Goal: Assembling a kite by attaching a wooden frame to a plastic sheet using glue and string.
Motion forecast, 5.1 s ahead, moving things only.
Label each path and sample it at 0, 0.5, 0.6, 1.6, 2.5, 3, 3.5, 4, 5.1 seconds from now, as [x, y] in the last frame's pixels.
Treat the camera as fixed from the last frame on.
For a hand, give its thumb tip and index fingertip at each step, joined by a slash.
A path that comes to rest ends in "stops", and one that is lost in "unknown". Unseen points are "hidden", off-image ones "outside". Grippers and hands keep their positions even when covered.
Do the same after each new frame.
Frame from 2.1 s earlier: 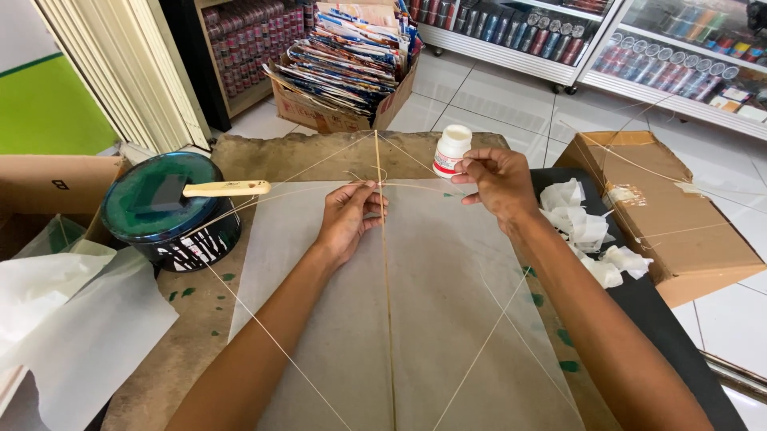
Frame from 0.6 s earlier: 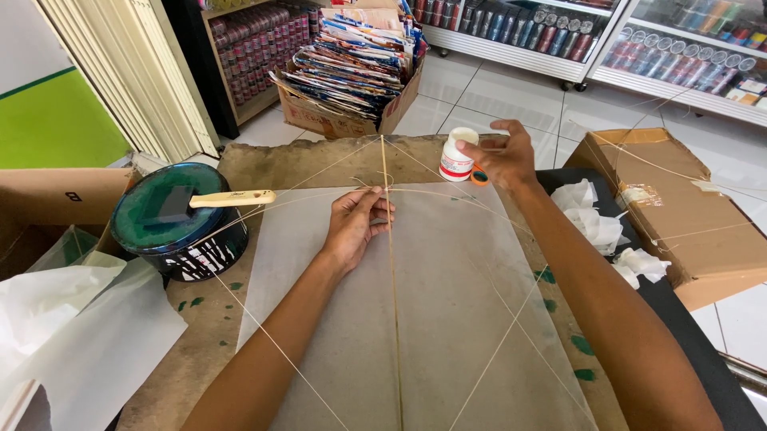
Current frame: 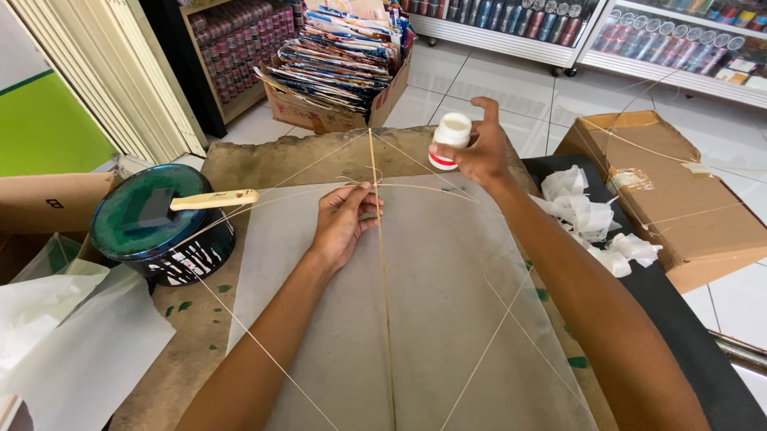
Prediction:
white glue jar with red label: [449, 141] [463, 192] [460, 206] [470, 226] [470, 227] [469, 225] [468, 225] [470, 226] [474, 218]
right hand: [434, 153]/[473, 105] [448, 203]/[483, 123] [447, 221]/[475, 139] [455, 247]/[470, 178] [467, 235]/[476, 206] [455, 241]/[472, 226] [454, 240]/[465, 228] [460, 242]/[473, 213] [390, 180]/[377, 146]

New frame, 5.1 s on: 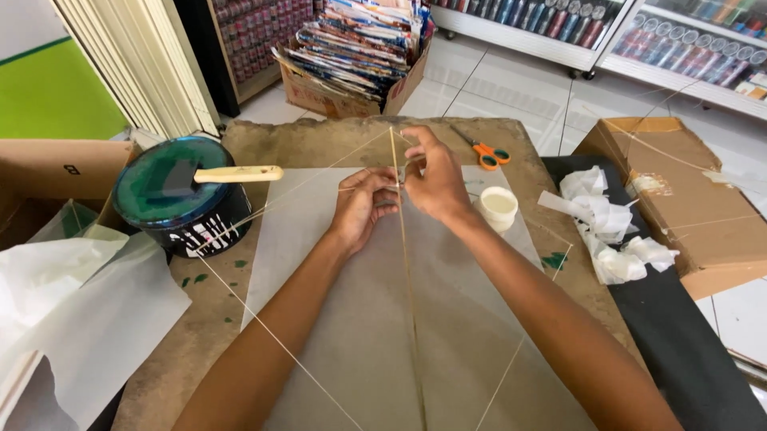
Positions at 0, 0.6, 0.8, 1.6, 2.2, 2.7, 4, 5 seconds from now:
right hand: [413, 167]/[402, 133] [407, 158]/[394, 125] [411, 156]/[395, 128] [413, 154]/[394, 130] [423, 154]/[395, 127] [420, 155]/[397, 141] [424, 166]/[396, 150] [426, 175]/[402, 150]

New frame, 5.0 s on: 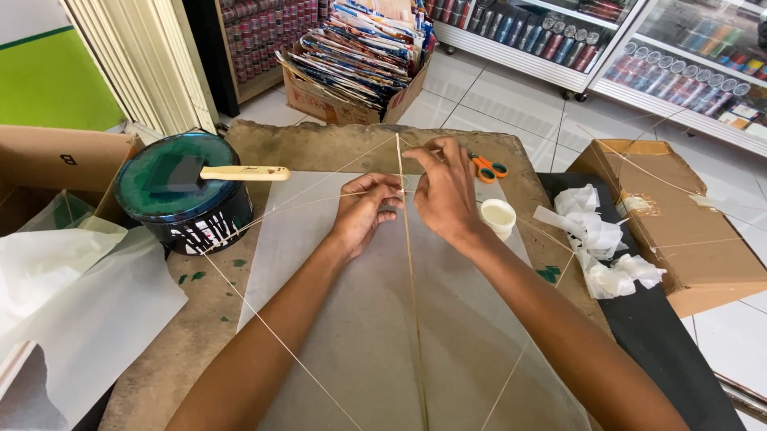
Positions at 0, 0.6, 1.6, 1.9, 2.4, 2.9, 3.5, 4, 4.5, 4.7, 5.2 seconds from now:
right hand: [428, 185]/[406, 159] [430, 188]/[411, 178] [429, 195]/[410, 185] [429, 196]/[409, 182] [433, 206]/[411, 193] [428, 200]/[409, 165] [433, 194]/[412, 164] [425, 170]/[411, 127] [422, 185]/[402, 159] [419, 194]/[404, 173] [420, 188]/[408, 141]

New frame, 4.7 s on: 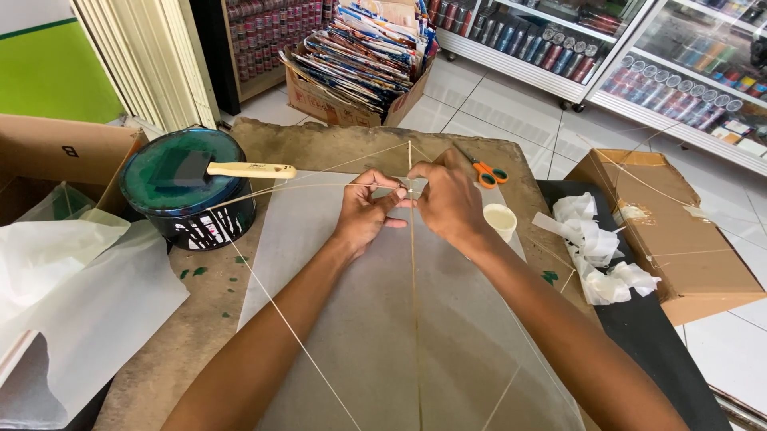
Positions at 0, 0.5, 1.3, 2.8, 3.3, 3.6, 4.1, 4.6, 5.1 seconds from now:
right hand: [422, 197]/[408, 176] [423, 190]/[413, 144] [428, 203]/[411, 182] [432, 211]/[413, 186] [436, 195]/[426, 153] [425, 186]/[422, 146] [427, 198]/[412, 166] [428, 196]/[414, 154] [425, 205]/[410, 179]

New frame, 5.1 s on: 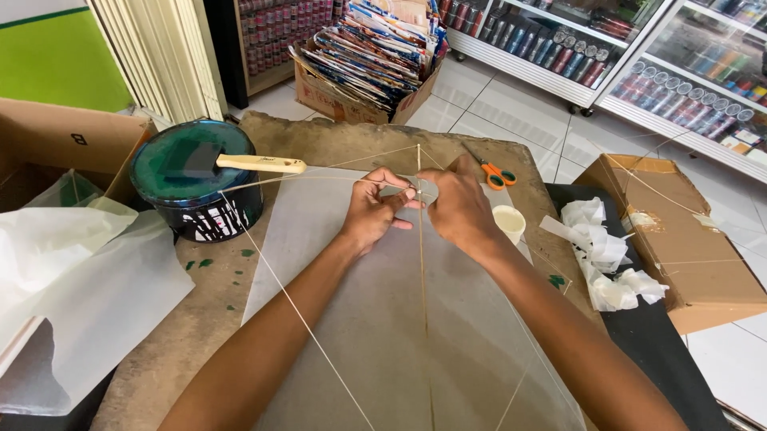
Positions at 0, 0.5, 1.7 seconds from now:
right hand: [433, 205]/[419, 178] [446, 211]/[422, 191] [491, 252]/[503, 227]

